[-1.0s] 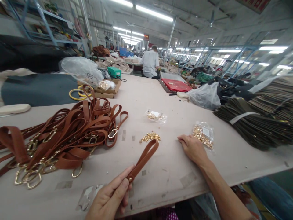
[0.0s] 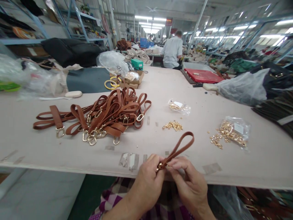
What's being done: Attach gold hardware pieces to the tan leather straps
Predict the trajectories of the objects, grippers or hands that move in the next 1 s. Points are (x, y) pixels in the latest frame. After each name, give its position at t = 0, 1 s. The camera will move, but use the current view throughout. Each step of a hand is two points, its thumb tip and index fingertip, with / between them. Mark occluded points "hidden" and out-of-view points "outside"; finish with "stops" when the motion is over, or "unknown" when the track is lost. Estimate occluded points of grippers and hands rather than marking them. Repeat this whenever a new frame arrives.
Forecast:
left hand: (164, 165)/(169, 171) (171, 177)/(179, 171)
right hand: (171, 167)/(171, 170) (175, 174)/(173, 171)

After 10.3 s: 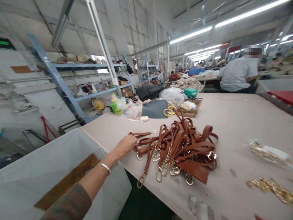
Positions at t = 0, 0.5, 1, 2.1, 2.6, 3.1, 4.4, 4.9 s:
tan leather loop strap: (148, 161) (148, 161) (148, 161) (145, 162) hidden hidden outside outside
pile of tan leather straps with gold clasps: (179, 150) (172, 145) (181, 147) (180, 145) stops
left hand: (137, 146)/(137, 143) (138, 137)/(137, 134) (155, 137)/(153, 134) (142, 164)/(141, 164) unknown

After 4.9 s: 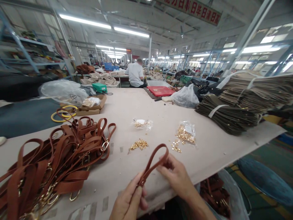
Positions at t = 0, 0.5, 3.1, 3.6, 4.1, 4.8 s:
tan leather loop strap: (152, 164) (151, 166) (231, 189) hidden hidden hidden
tan leather loop strap: (14, 194) (14, 194) (14, 194) (39, 195) (64, 196) (111, 182)
left hand: (140, 184)/(142, 170) (142, 178)/(142, 170) unknown
right hand: (160, 164)/(160, 162) (170, 140)/(167, 140) unknown

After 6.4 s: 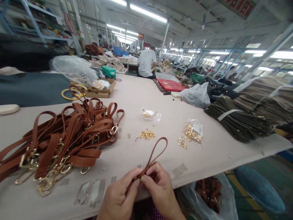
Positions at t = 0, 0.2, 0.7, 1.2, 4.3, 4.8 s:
tan leather loop strap: (153, 158) (151, 153) (150, 154) (148, 154) hidden hidden
tan leather loop strap: hidden hidden hidden hidden (9, 159) (92, 163)
left hand: (142, 180)/(145, 172) (142, 169)/(143, 170) (138, 165)/(138, 157) (142, 175)/(141, 173) (21, 171)/(17, 177) (75, 189)/(86, 167)
right hand: (141, 177)/(145, 179) (166, 159)/(167, 159) (188, 148)/(185, 146) (190, 146)/(188, 148) (143, 140)/(140, 140) (139, 139)/(140, 142)

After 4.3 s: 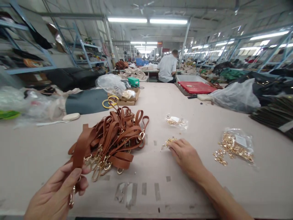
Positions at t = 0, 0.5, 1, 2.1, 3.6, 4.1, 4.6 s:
tan leather loop strap: (80, 153) (129, 166) (166, 167) (192, 177) (193, 176) (180, 172) (169, 169)
left hand: (86, 163)/(83, 166) (120, 188)/(124, 168) (162, 192)/(165, 184) (169, 199)/(177, 185) unknown
right hand: (171, 148)/(167, 148) (167, 147)/(167, 150) (167, 191)/(166, 194) (177, 196)/(176, 197) (178, 183)/(180, 189) (184, 180)/(185, 179) (219, 160)/(212, 159)

